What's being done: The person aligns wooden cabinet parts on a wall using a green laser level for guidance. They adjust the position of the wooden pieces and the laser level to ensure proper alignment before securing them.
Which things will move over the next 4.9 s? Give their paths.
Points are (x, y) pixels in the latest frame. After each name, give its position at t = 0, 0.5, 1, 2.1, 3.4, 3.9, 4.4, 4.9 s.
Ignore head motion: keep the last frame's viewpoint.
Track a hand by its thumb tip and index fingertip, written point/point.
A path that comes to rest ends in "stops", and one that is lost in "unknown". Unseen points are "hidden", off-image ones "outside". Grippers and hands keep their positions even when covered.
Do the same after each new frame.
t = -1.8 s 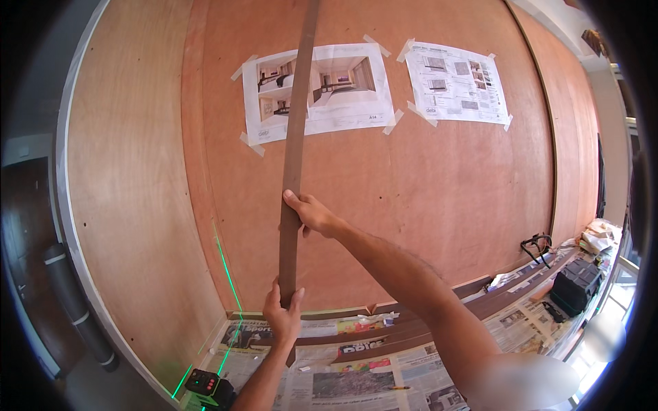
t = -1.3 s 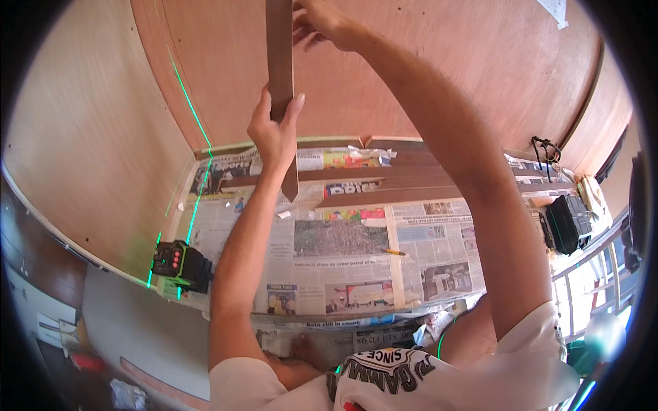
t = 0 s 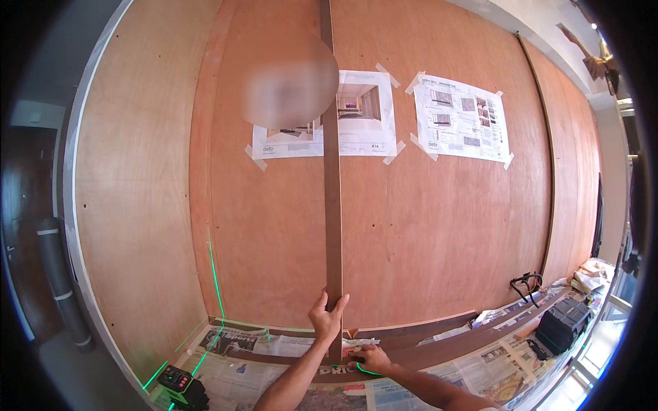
brown wooden strip with a pointed end: (331, 175) (336, 270) (332, 296) (327, 208) (336, 269) (347, 295) (354, 306) (354, 306)
left hand: (344, 296)/(336, 290) (344, 293)/(342, 288) (330, 296)/(338, 285) (330, 295)/(344, 299) (346, 266)/(340, 269) (352, 266)/(344, 267) (360, 266)/(350, 268) (361, 264)/(340, 257)
right hand: (349, 365)/(351, 355) (357, 364)/(355, 355) (352, 375)/(354, 363) (350, 373)/(353, 360) (357, 324)/(359, 320) stops

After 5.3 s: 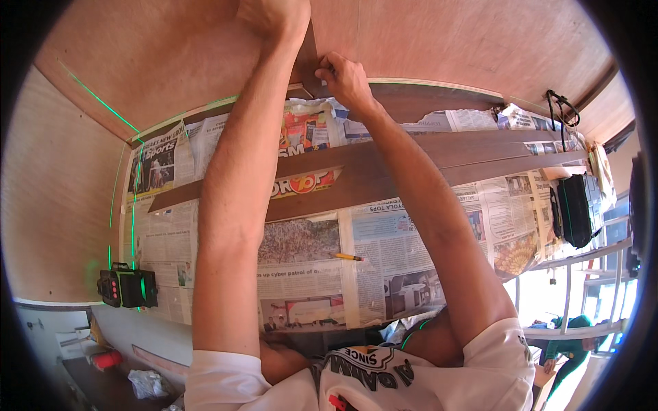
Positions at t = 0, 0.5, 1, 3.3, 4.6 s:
left hand: outside outside outside (308, 89)/(302, 79) (302, 90)/(320, 70)
right hand: (318, 72)/(324, 66) (318, 71)/(325, 66) (340, 86)/(336, 73) (302, 41)/(331, 31) (292, 51)/(325, 46)

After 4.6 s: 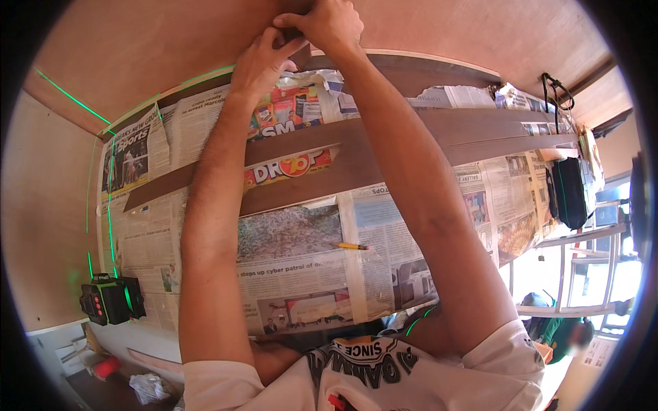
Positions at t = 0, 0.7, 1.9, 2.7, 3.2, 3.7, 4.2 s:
brown wooden strip with a pointed end: (295, 12) (310, 25) (305, 52) hidden hidden hidden (293, 59)
right hand: (281, 18)/(318, 14) (383, 34)/(397, 38) (471, 73)/(501, 71) (337, 57)/(346, 50) (480, 68)/(501, 71) (476, 74)/(503, 79) (473, 75)/(503, 78)

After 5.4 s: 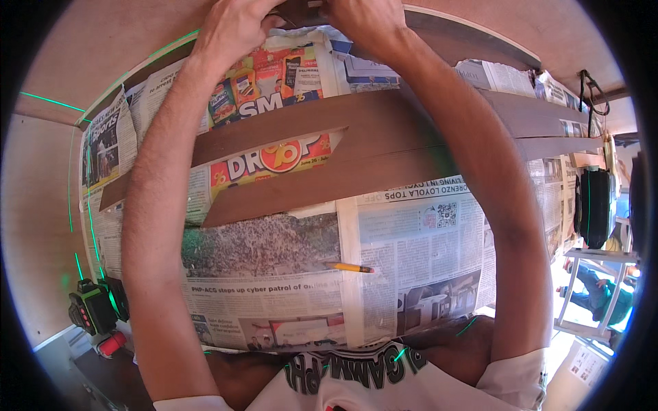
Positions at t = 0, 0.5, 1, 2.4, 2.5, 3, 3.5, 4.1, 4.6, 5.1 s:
brown wooden strip with a pointed end: (296, 8) (302, 3) outside hidden hidden hidden hidden hidden hidden hidden
left hand: (284, 19)/outside (281, 11)/outside (277, 10)/outside (265, 23)/outside (248, 25)/outside (151, 78)/outside (161, 114)/(144, 21) (211, 120)/(208, 69) (202, 112)/(196, 81) (142, 57)/(128, 79)

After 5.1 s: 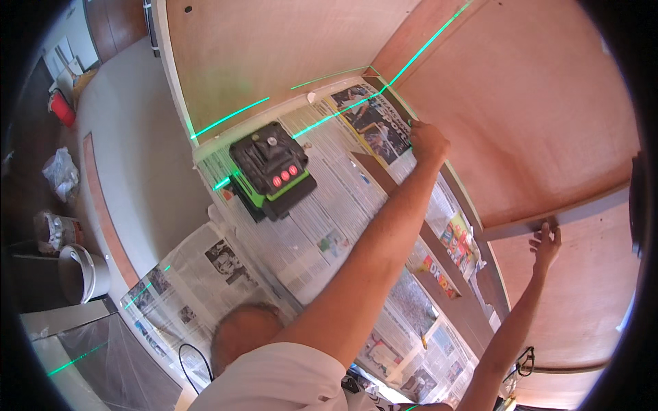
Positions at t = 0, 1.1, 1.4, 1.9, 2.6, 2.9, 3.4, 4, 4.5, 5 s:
brown wooden strip with a pointed end: (581, 211) (580, 214) (583, 200) (557, 207) (551, 210) (543, 212) (539, 211) (505, 226) (496, 237) (497, 237)
black and green laser level: (271, 170) (271, 170) (271, 170) (271, 170) (262, 168) (264, 169) (256, 164) (246, 160) (316, 211) (388, 287)
left hand: (437, 139)/(414, 124) (432, 145)/(407, 119) (431, 142)/(418, 125) (518, 66)/(495, 25) (214, 171)/(296, 124) (218, 170)/(293, 141) (210, 179)/(255, 93) (252, 202)/(233, 156) (318, 247)/(299, 204) (371, 322)/(374, 281)

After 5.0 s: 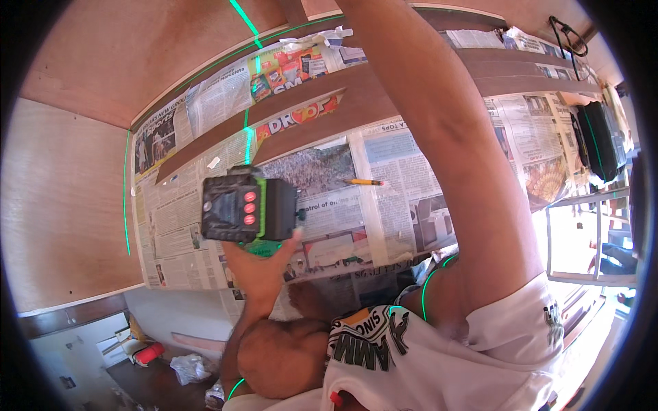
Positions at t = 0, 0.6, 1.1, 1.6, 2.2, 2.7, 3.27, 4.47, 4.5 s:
brown wooden strip with a pointed end: (294, 10) outside outside outside outside outside outside outside outside
black and green laser level: (248, 208) (337, 182) (368, 174) (367, 174) (384, 170) (385, 173) stops
left hand: (294, 235)/(245, 215) (339, 230)/(301, 191) (365, 228)/(328, 182) (360, 233)/(324, 169) (347, 228)/(336, 166) (348, 229)/(337, 165) (349, 230)/(337, 165) (351, 232)/(342, 180) (351, 232)/(342, 180)

